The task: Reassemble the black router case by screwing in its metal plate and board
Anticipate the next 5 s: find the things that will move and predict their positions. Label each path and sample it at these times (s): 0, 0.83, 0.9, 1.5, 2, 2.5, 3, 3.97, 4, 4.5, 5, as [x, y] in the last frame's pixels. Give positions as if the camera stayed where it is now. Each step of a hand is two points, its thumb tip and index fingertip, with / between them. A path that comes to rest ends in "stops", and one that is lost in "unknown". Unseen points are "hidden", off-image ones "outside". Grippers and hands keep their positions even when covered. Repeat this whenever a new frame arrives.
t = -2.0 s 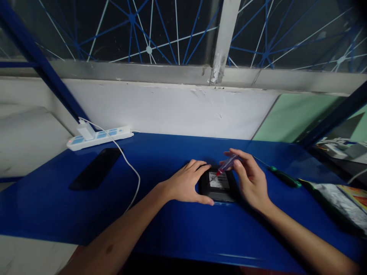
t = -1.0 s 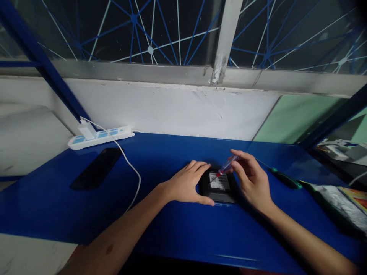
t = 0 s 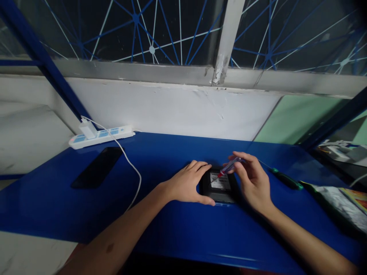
small screwdriver with clear blue and red handle: [226, 169] [231, 164] [235, 160] [240, 157] stops
left hand: [215, 208]/[214, 167] [213, 207]/[214, 166] [213, 207]/[214, 165] [208, 205]/[211, 165] [209, 208]/[213, 167] [209, 207]/[212, 167] stops
right hand: [236, 165]/[233, 155] [237, 157]/[242, 145] [241, 154]/[246, 143] [244, 150]/[247, 140] [245, 149]/[248, 140] [245, 149]/[249, 140] [241, 150]/[247, 141] [251, 148]/[248, 141] stops

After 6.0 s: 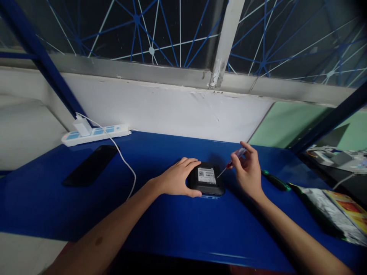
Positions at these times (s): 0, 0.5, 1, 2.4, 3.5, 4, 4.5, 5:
small screwdriver with clear blue and red handle: [232, 163] [230, 164] [231, 167] [232, 168] [232, 167] [232, 168] [234, 165] [219, 172]
black router cover with white label: [206, 177] [207, 178] [207, 177] [207, 178] [207, 177] [206, 178] [207, 178] [211, 185]
left hand: [201, 199]/[203, 162] [200, 198]/[203, 162] [200, 198]/[203, 161] [200, 198]/[203, 162] [200, 199]/[203, 162] [200, 198]/[203, 162] [200, 199]/[202, 164] [207, 211]/[206, 173]
right hand: [233, 156]/[240, 143] [230, 159]/[233, 149] [240, 156]/[236, 152] [242, 154]/[236, 152] [242, 154]/[236, 149] [243, 154]/[236, 148] [238, 156]/[245, 144] [223, 166]/[229, 156]

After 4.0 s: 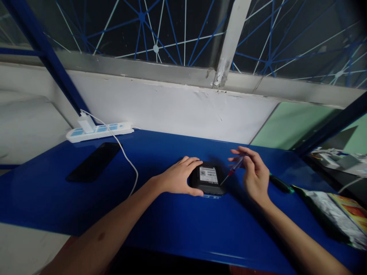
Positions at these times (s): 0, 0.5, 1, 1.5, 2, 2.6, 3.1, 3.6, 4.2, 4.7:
small screwdriver with clear blue and red handle: [235, 168] [237, 166] [220, 172] [218, 173] [218, 173] [218, 172] [218, 173] [218, 175] [217, 172] [217, 171]
black router cover with white label: [208, 177] [209, 178] [213, 185] stops
left hand: [201, 197]/[205, 162] [201, 199]/[204, 163] [208, 211]/[208, 172] [208, 213]/[208, 173] [208, 211]/[209, 173] [207, 210]/[210, 173] [207, 209]/[210, 173] [207, 210]/[209, 173] [208, 211]/[209, 173] [208, 214]/[209, 173]
right hand: [246, 155]/[239, 148] [241, 156]/[248, 144] [226, 166]/[231, 156] [225, 168]/[230, 158] [225, 167]/[231, 158] [229, 166]/[231, 157] [232, 167]/[230, 159] [227, 170]/[229, 164] [227, 167]/[230, 158] [226, 167]/[229, 154]

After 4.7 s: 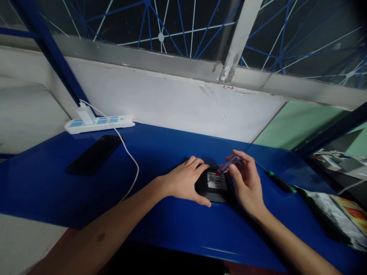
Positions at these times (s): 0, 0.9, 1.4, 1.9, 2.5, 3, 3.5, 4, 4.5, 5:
small screwdriver with clear blue and red handle: [223, 169] [222, 171] [223, 171] [224, 168] [243, 170] [235, 170] stops
screwdriver with green and black handle: [278, 179] [278, 179] [278, 179] [278, 179] [278, 179] [278, 179] [276, 175] [286, 171] [263, 160] [260, 167]
black router cover with white label: [217, 183] [216, 184] [217, 183] [216, 183] [210, 177] [209, 175] stops
left hand: [210, 211]/[212, 170] [211, 210]/[212, 170] [210, 211]/[211, 171] [208, 210]/[210, 170] [200, 195]/[205, 164] [201, 195]/[204, 161] [205, 193]/[205, 161] [204, 189]/[205, 160] [203, 188]/[205, 161] [203, 191]/[205, 162]
right hand: [230, 166]/[233, 153] [230, 166]/[233, 157] [230, 168]/[231, 156] [226, 165]/[229, 152] [239, 153]/[237, 144] [228, 161]/[229, 155] [270, 167]/[276, 162] [282, 174]/[281, 169] [269, 156]/[266, 150] [265, 162]/[262, 152]

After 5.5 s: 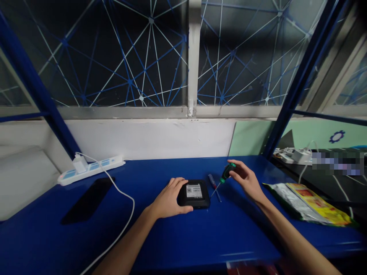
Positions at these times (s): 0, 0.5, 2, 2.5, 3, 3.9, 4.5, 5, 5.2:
screwdriver with green and black handle: [225, 176] [221, 178] [225, 203] [223, 203] [221, 202] [229, 181] [239, 179] stops
left hand: [191, 211]/[189, 183] [190, 212]/[189, 183] [193, 214]/[188, 179] [194, 215]/[189, 180] [194, 216]/[189, 179] [194, 212]/[187, 178] [190, 220]/[186, 180] stops
right hand: [229, 171]/[228, 162] [222, 180]/[219, 168] [242, 207]/[235, 199] [244, 204]/[234, 197] [243, 202]/[235, 194] [229, 176]/[234, 172] [196, 181]/[199, 185] [193, 177]/[200, 184] [191, 175]/[199, 186]

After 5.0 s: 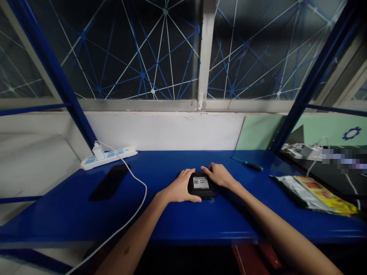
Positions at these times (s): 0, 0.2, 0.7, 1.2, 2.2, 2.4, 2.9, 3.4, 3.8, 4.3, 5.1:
black router cover with white label: [201, 183] [200, 183] [201, 183] [200, 181] [200, 176] [200, 177] [199, 177] [200, 177] [200, 176] [203, 167] [200, 160]
left hand: [201, 203]/[196, 170] [200, 203]/[197, 170] [201, 202]/[197, 168] [199, 198]/[193, 166] [199, 194]/[194, 161] [198, 195]/[194, 162] [198, 194]/[193, 162] [198, 195]/[194, 164] [199, 194]/[198, 163] [205, 184]/[212, 156] [205, 175]/[200, 149]
right hand: [202, 166]/[208, 173] [200, 164]/[207, 176] [204, 163]/[209, 172] [205, 180]/[204, 168] [206, 194]/[204, 160] [206, 196]/[203, 161] [205, 195]/[203, 161] [205, 195]/[203, 160] [206, 195]/[205, 158] [208, 186]/[215, 148] [201, 181]/[207, 148]

